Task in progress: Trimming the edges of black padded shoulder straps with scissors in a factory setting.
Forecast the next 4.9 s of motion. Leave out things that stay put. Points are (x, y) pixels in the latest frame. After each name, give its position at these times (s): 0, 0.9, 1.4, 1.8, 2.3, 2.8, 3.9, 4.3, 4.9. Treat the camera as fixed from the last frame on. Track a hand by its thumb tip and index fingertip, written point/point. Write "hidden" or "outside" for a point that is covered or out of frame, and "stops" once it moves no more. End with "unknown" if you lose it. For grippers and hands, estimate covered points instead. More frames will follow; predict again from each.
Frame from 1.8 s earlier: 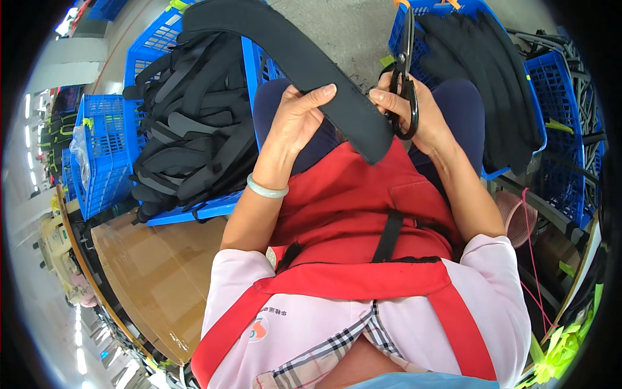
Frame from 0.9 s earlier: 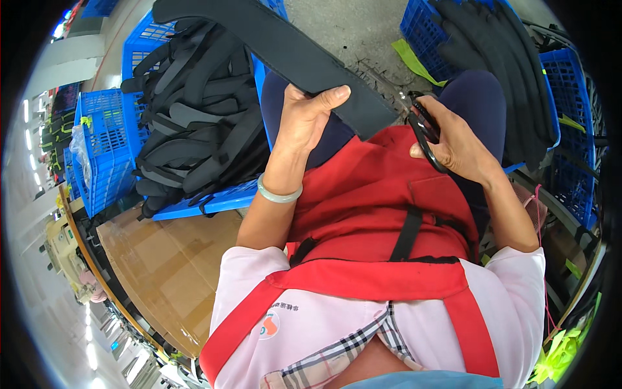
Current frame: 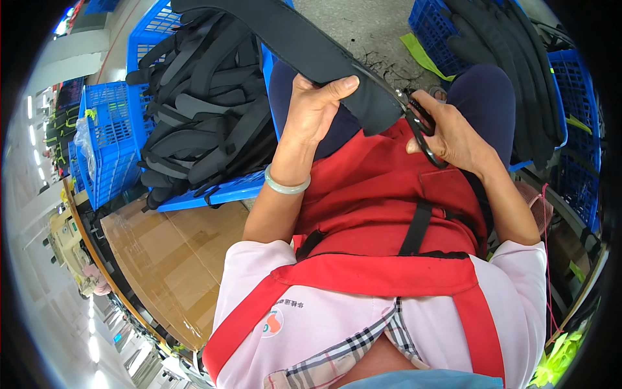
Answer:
black padded shoulder strap: (299, 45) (303, 43) (301, 41) (312, 52) (308, 47) (305, 46) (307, 54) stops
large black scissors: (404, 103) (394, 98) (397, 97) (394, 90) (387, 92) (380, 84) (383, 92) (378, 87) (374, 85)
left hand: (353, 78)/(347, 68) (342, 72)/(337, 64) (349, 74)/(344, 65) (335, 69)/(332, 63) (343, 74)/(337, 64) (334, 68)/(329, 57) (323, 63)/(315, 56) (330, 72)/(324, 58) (335, 71)/(327, 61)
right hand: (402, 146)/(417, 113) (385, 141)/(405, 105) (387, 131)/(409, 114) (407, 118)/(410, 97) (400, 120)/(398, 98) (389, 111)/(393, 90) (389, 131)/(397, 94) (382, 128)/(390, 94) (383, 125)/(389, 89)

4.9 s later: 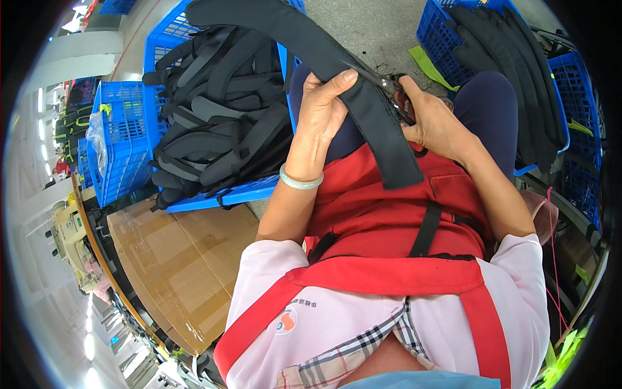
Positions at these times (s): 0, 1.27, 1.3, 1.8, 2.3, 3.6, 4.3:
black padded shoulder strap: (328, 58) (339, 58) (338, 58) (333, 58) (335, 58) (337, 66) (337, 69)
left hand: (353, 74)/(346, 65) (347, 64)/(343, 55) (346, 64)/(342, 55) (340, 61)/(332, 52) (338, 59)/(331, 48) (329, 52)/(321, 40) (335, 57)/(328, 49)
right hand: (396, 127)/(401, 94) (390, 107)/(403, 95) (390, 107)/(403, 95) (389, 103)/(398, 89) (396, 103)/(406, 89) (381, 116)/(403, 104) (379, 117)/(399, 92)

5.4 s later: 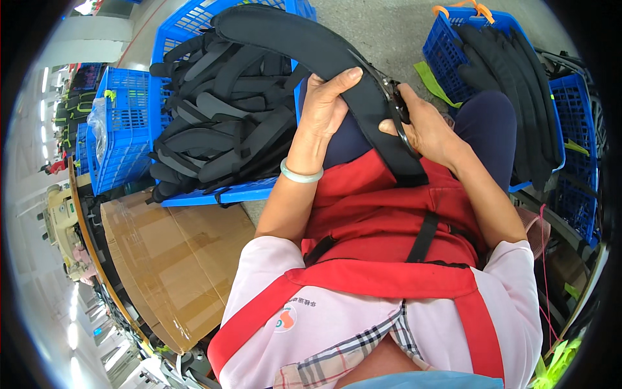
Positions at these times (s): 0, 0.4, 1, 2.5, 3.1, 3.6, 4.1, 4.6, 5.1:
black padded shoulder strap: (350, 78) (349, 78) (354, 77) (359, 70) (356, 66) (363, 63) (369, 59) (398, 34) (412, 59)
large black scissors: (391, 95) (390, 100) (393, 92) (406, 80) (406, 72) (408, 78) (418, 67) (438, 50) (455, 37)
left hand: (356, 72)/(351, 64) (355, 72)/(350, 64) (347, 61)/(341, 51) (361, 60)/(356, 49) (346, 47)/(339, 37) unknown
right hand: (377, 125)/(399, 108) (378, 125)/(395, 116) (384, 125)/(404, 103) (396, 112)/(417, 93) (400, 115)/(421, 82) (401, 117)/(422, 89) (407, 95)/(420, 80) (428, 75)/(453, 64) (428, 57)/(444, 56)

